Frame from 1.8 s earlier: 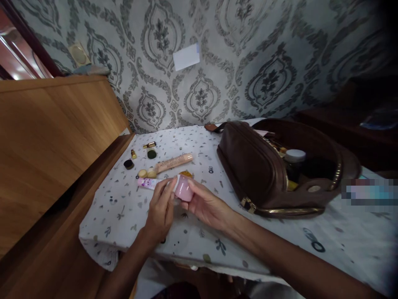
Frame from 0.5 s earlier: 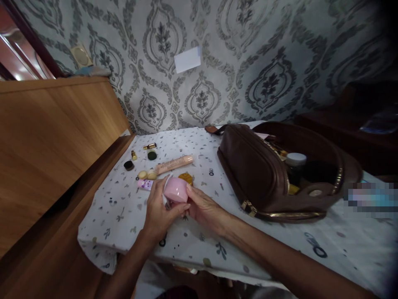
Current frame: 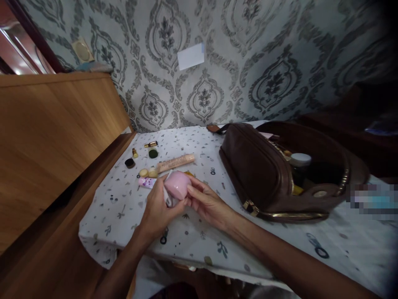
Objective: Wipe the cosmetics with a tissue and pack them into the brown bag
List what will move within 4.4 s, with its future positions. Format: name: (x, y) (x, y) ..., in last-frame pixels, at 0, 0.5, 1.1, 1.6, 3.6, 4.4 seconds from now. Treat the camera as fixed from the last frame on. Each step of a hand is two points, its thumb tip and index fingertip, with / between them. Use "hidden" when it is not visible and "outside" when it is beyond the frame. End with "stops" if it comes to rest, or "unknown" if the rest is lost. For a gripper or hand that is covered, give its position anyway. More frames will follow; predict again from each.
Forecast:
pink cosmetic jar: (178, 185) (180, 190) (181, 186) (181, 186) (175, 193) (177, 194)
white tissue: (167, 194) (163, 196) (167, 200) (173, 213) (164, 202) (170, 184)
left hand: (185, 197)/(173, 177) (179, 202)/(176, 186) (184, 199)/(181, 190) (182, 196)/(181, 196) (164, 185)/(168, 176) (166, 184)/(172, 173)
right hand: (185, 186)/(177, 173) (185, 190)/(177, 174) (180, 197)/(185, 178) (183, 189)/(179, 173) (175, 209)/(175, 185) (174, 206)/(172, 183)

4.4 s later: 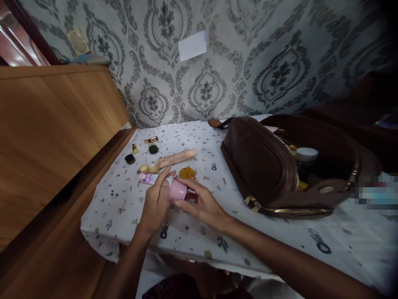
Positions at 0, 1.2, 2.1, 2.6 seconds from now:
pink cosmetic jar: (177, 190) (181, 194) (180, 181) (171, 197)
white tissue: (170, 179) (169, 193) (169, 198) (161, 189)
left hand: (166, 179)/(172, 169) (167, 186)/(174, 183) (164, 200)/(174, 184) (163, 186)/(175, 181)
right hand: (174, 202)/(172, 179) (183, 184)/(175, 185) (181, 187)/(184, 174) (175, 209)/(172, 184)

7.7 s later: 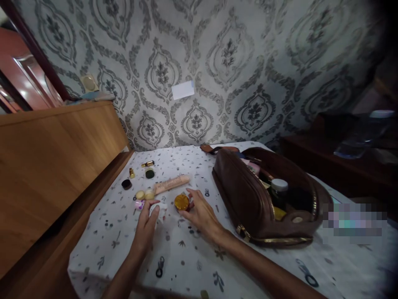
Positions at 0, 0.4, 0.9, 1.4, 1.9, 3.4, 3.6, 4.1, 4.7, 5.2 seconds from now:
white tissue: (158, 206) (188, 207) (172, 203) (182, 208) (171, 205) (176, 196) (174, 200) (180, 199) (175, 201) (176, 197)
red jar with gold lid: (182, 203) (184, 201) (186, 198) (191, 198) (183, 212) (181, 201) (182, 201) (183, 205) (183, 202) (181, 201)
left hand: (158, 204)/(159, 203) (187, 204)/(193, 209) (174, 193)/(177, 193) (185, 206)/(189, 207) (175, 195)/(176, 196) (185, 209)/(183, 188) (186, 209)/(186, 189) (191, 215)/(187, 192) (186, 207)/(186, 191) (187, 210)/(182, 188)
right hand: (181, 210)/(182, 191) (182, 211)/(180, 201) (180, 205)/(183, 195) (184, 204)/(187, 192) (181, 219)/(177, 204) (187, 196)/(180, 201) (186, 197)/(184, 202) (185, 197)/(180, 197) (187, 196)/(182, 195) (188, 194)/(181, 204)

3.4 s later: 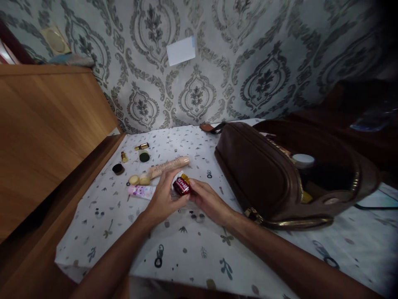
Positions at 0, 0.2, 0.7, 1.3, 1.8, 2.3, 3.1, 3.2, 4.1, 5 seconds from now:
left hand: (186, 193)/(184, 171) (187, 194)/(187, 172) (193, 200)/(189, 175) (187, 192)/(187, 174) (189, 195)/(182, 171) (187, 191)/(185, 175) (186, 191)/(182, 172) (186, 191)/(183, 173) (188, 194)/(185, 173) (177, 185)/(181, 181)

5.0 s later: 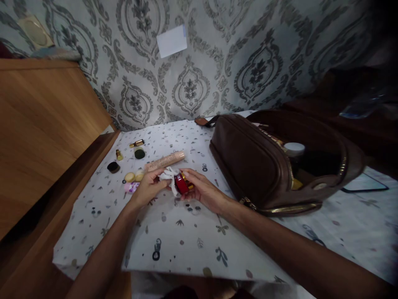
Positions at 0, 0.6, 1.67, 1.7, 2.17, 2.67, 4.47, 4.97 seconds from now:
white tissue: (169, 177) (168, 175) (178, 181) (179, 181) (183, 179) (168, 186) stops
red jar with gold lid: (183, 184) (179, 188) (186, 185) (187, 185) (189, 174) (185, 178) (287, 132) (284, 143)
left hand: (172, 180)/(176, 176) (170, 178)/(174, 174) (180, 185)/(186, 178) (180, 185)/(187, 180) (177, 185)/(189, 181) (174, 181)/(170, 175) (164, 178)/(160, 174) (169, 179)/(164, 173)
right hand: (181, 172)/(176, 174) (176, 181)/(171, 178) (182, 171)/(178, 180) (182, 171)/(179, 180) (191, 167)/(184, 172) (180, 186)/(177, 169) (292, 144)/(279, 140) (287, 159)/(275, 149)

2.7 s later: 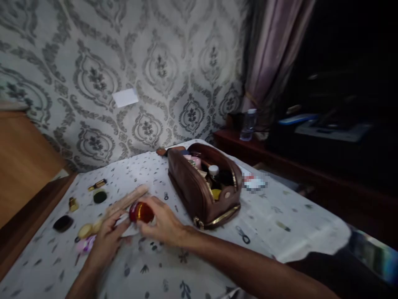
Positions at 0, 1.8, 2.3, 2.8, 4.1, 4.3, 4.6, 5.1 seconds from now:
red jar with gold lid: (142, 213) (204, 161) (205, 168) stops
left hand: (133, 219)/(132, 213) (126, 218)/(122, 214) stops
right hand: (138, 223)/(135, 206) (209, 169)/(204, 166) (210, 179)/(204, 172) (208, 160)/(204, 157) (214, 186)/(213, 191) (206, 172)/(205, 177) (200, 168)/(197, 173) (203, 173)/(201, 175)

